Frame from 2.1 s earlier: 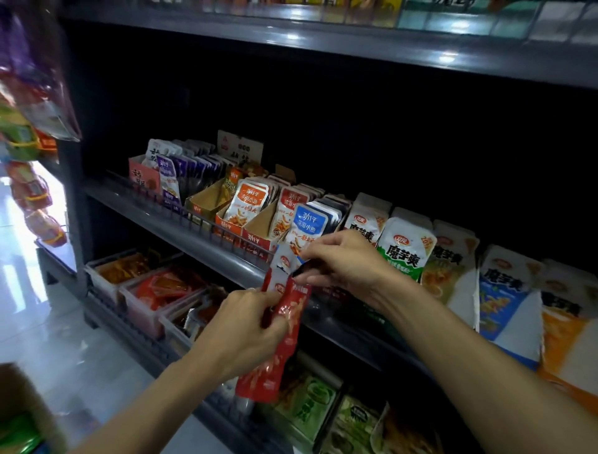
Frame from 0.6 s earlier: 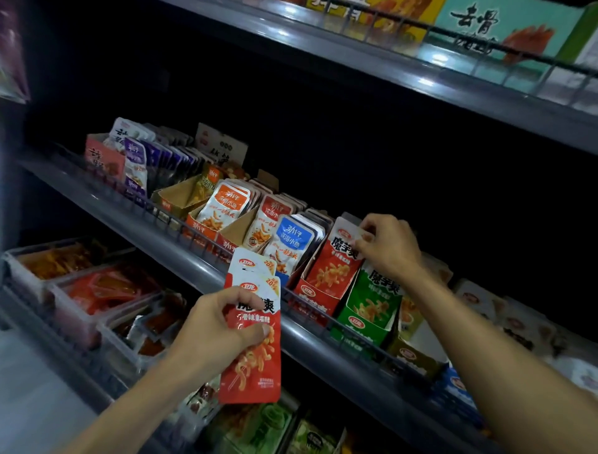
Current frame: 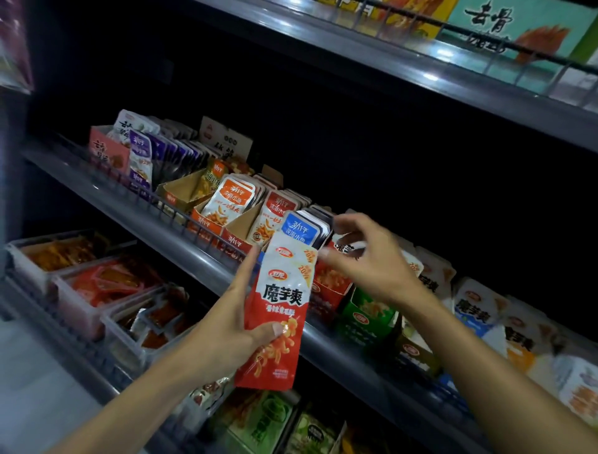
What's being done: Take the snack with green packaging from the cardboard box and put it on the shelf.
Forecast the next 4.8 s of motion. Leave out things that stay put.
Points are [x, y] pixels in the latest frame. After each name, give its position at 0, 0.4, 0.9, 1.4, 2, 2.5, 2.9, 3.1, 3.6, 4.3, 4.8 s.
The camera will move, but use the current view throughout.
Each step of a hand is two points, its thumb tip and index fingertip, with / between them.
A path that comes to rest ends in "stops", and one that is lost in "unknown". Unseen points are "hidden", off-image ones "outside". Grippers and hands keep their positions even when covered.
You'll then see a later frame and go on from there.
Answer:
red and white snack packets: [278, 314] [309, 295] [379, 229] [343, 255] [341, 259] [333, 256] stops
left hand: [285, 324]/[266, 245] [305, 337]/[298, 289] [324, 281]/[320, 255] [320, 293]/[320, 263] [315, 295]/[320, 260] [302, 297]/[300, 279] [176, 352]/[164, 341] [55, 417]/[54, 396] outside outside outside
right hand: [316, 252]/[329, 219] [322, 282]/[330, 260] [392, 220]/[399, 206] [351, 248]/[357, 225] [341, 255]/[358, 221] [315, 249]/[327, 223] [186, 291]/[200, 268] [85, 336]/[99, 303] outside outside outside

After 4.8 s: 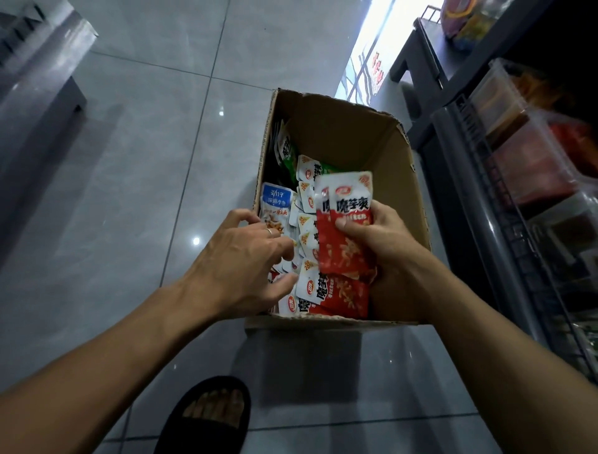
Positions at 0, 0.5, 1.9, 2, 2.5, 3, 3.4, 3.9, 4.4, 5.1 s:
red and white snack packets: [343, 227] [283, 181] outside outside hidden hidden hidden hidden hidden hidden
red and white snack packets: [334, 294] [334, 294] outside outside hidden hidden hidden hidden hidden hidden
left hand: [310, 275]/[291, 261] [294, 204]/[271, 170] outside outside unknown
right hand: [335, 224]/[340, 211] [328, 206]/[323, 212] outside outside unknown

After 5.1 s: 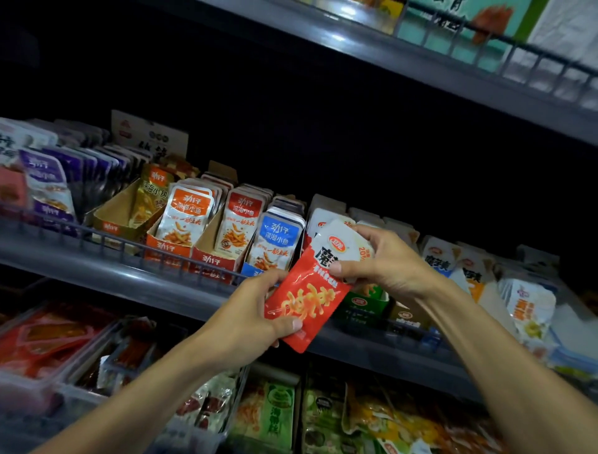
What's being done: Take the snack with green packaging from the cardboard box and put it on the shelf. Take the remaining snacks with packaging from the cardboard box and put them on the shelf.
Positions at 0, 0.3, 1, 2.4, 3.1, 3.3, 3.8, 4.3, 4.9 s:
red and white snack packets: [316, 284] [356, 236] [323, 249] hidden hidden hidden hidden hidden hidden
left hand: [306, 319]/[301, 279] [311, 286]/[301, 247] [309, 300]/[312, 259] outside outside outside outside unknown
right hand: [327, 270]/[331, 244] [367, 238]/[378, 218] [322, 255]/[330, 216] outside outside outside outside outside outside

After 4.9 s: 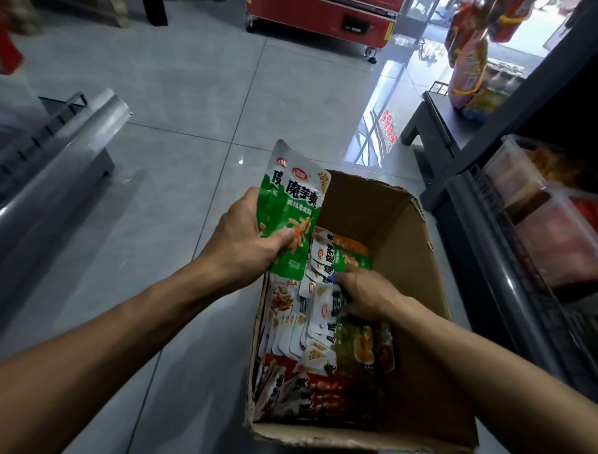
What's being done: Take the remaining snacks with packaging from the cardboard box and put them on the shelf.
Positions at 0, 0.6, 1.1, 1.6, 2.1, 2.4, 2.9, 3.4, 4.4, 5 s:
green and white snack packets: [292, 211] [330, 182] outside hidden hidden hidden hidden hidden hidden hidden
green and white snack packets: [335, 304] [400, 223] outside hidden hidden hidden hidden hidden hidden hidden
left hand: [294, 227]/[287, 200] [337, 194]/[316, 127] outside unknown
right hand: [339, 312]/[336, 284] [394, 209]/[393, 206] outside unknown

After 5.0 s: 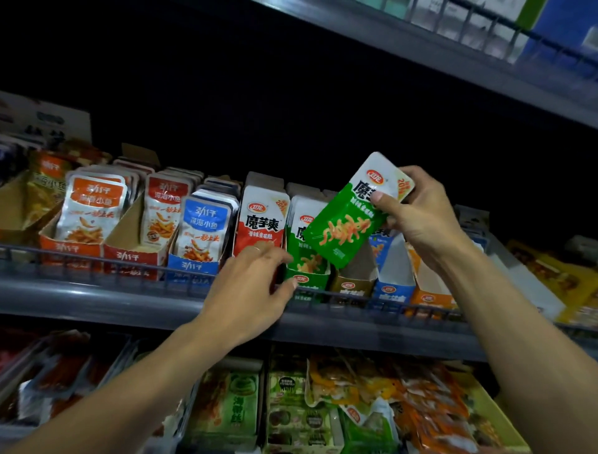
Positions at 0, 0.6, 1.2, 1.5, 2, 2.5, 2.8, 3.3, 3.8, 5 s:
green and white snack packets: [358, 212] [316, 232] [312, 240] stops
left hand: [299, 275]/[294, 246] [296, 285]/[299, 256] [297, 282]/[299, 251] [277, 291]/[276, 273] outside outside unknown
right hand: [372, 194]/[381, 178] [319, 223]/[322, 204] [306, 246]/[318, 201] [288, 231]/[301, 199] [29, 405]/[37, 363] outside outside outside outside outside

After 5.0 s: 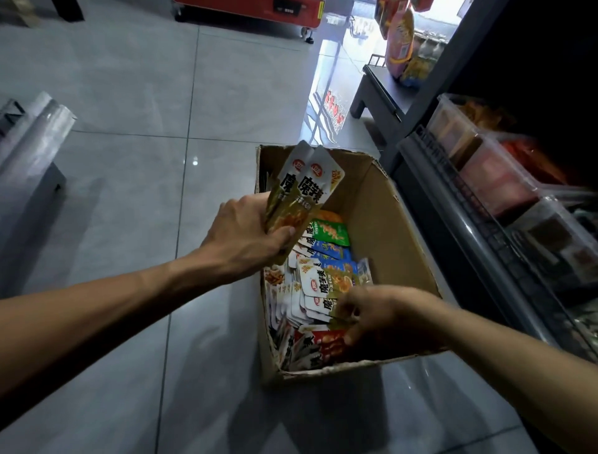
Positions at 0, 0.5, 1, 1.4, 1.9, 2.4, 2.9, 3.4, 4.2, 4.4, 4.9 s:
gold and white snack packets: [301, 195] [296, 182] [371, 199] [498, 156] outside outside hidden outside outside hidden hidden
red and white snack packets: [327, 342] [340, 273] [456, 185] [565, 198] outside hidden hidden hidden hidden hidden hidden
left hand: [298, 226]/[288, 221] [296, 208]/[290, 207] [394, 212]/[408, 178] [578, 207]/[574, 190] outside unknown
right hand: [346, 337]/[339, 326] [363, 270]/[362, 273] [475, 216]/[444, 214] [558, 238]/[553, 230] outside unknown

